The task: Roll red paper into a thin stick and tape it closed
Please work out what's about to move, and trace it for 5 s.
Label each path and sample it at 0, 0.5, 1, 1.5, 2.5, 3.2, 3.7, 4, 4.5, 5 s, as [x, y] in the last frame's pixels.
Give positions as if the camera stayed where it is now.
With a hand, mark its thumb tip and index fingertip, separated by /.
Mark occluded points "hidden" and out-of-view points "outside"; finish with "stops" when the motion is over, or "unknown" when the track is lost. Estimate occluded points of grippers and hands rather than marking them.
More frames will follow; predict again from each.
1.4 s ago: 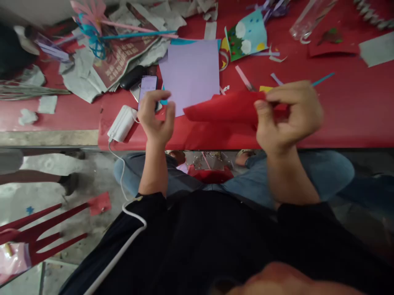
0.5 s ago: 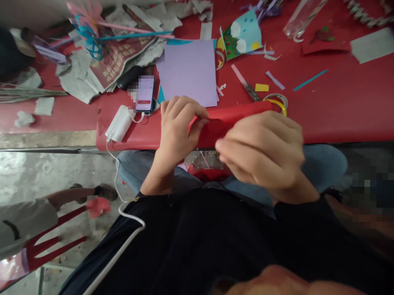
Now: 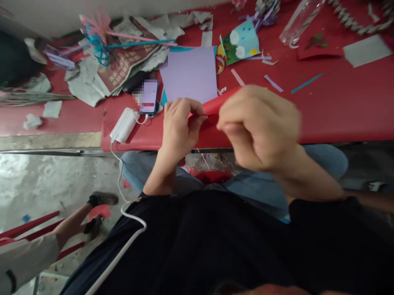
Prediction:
red paper sheet: [214, 113] [218, 126] [219, 129] [220, 118] [221, 116] [217, 116] [228, 104] stops
left hand: [204, 112]/[200, 116] [210, 121]/[211, 121] [213, 121]/[213, 123] [213, 122]/[215, 124] [210, 121]/[214, 120] [201, 126]/[203, 122] [200, 117]/[199, 115] stops

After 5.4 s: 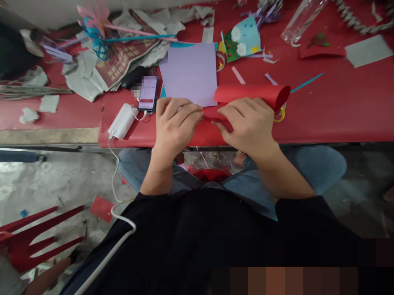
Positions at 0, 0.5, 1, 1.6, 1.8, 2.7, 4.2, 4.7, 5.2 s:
red paper sheet: [229, 102] [227, 105] [227, 105] [226, 107] [227, 109] [224, 131] [223, 131] [224, 129] [224, 115]
left hand: [202, 117]/[205, 116] [208, 123]/[210, 121] [209, 123]/[209, 122] [212, 125]/[211, 125] [212, 128]/[213, 127] [214, 135]/[216, 132] [211, 133]/[214, 132] [213, 143]/[214, 141] [203, 142]/[210, 136]
right hand: [217, 119]/[221, 115] [220, 122]/[215, 121] [219, 122]/[216, 121] [224, 123]/[216, 124] [227, 125]/[219, 126] [226, 132]/[220, 133] [222, 132]/[216, 127] [228, 134]/[227, 136] [229, 128]/[226, 121]

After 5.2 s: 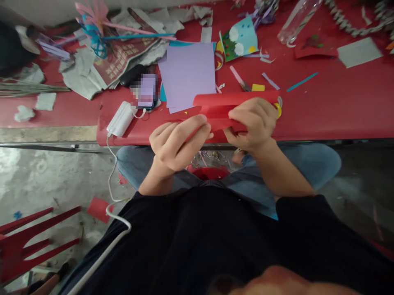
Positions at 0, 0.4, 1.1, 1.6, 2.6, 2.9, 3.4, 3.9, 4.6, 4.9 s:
red paper sheet: [223, 110] [213, 99] [208, 110] [213, 112] [209, 118] stops
left hand: [203, 137]/[210, 130] [200, 130]/[202, 127] [205, 134]/[206, 133] [205, 138]/[208, 137] [206, 136]/[207, 134] stops
right hand: [228, 124]/[225, 117] [222, 119]/[223, 106] [212, 134]/[208, 133] [214, 139]/[209, 137] [214, 137]/[209, 135] [215, 136]/[209, 134] [216, 135]/[209, 133] stops

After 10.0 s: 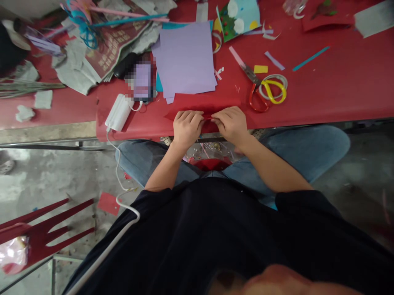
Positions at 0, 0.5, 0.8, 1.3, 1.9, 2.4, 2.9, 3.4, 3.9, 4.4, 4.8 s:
red paper sheet: [206, 104] [206, 104] [206, 105] [207, 104] [208, 101] [205, 104] [204, 106] [212, 99] stops
left hand: [204, 119]/[203, 120] [203, 119]/[203, 113] [201, 119]/[199, 112] [203, 120]/[202, 115] [206, 120]/[205, 120] [205, 124]/[203, 123] stops

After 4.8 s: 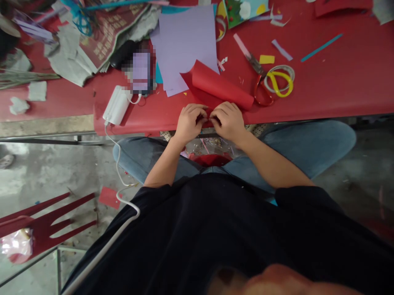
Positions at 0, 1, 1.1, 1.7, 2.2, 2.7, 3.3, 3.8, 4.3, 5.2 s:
left hand: [204, 118]/[205, 118] [204, 116]/[206, 115] [204, 116]/[206, 115] [205, 114]/[208, 114] stops
right hand: [211, 118]/[212, 118] [211, 117]/[211, 116] [212, 116]/[211, 115] [213, 114]/[211, 113] [212, 115]/[210, 112] [212, 114]/[210, 112] stops

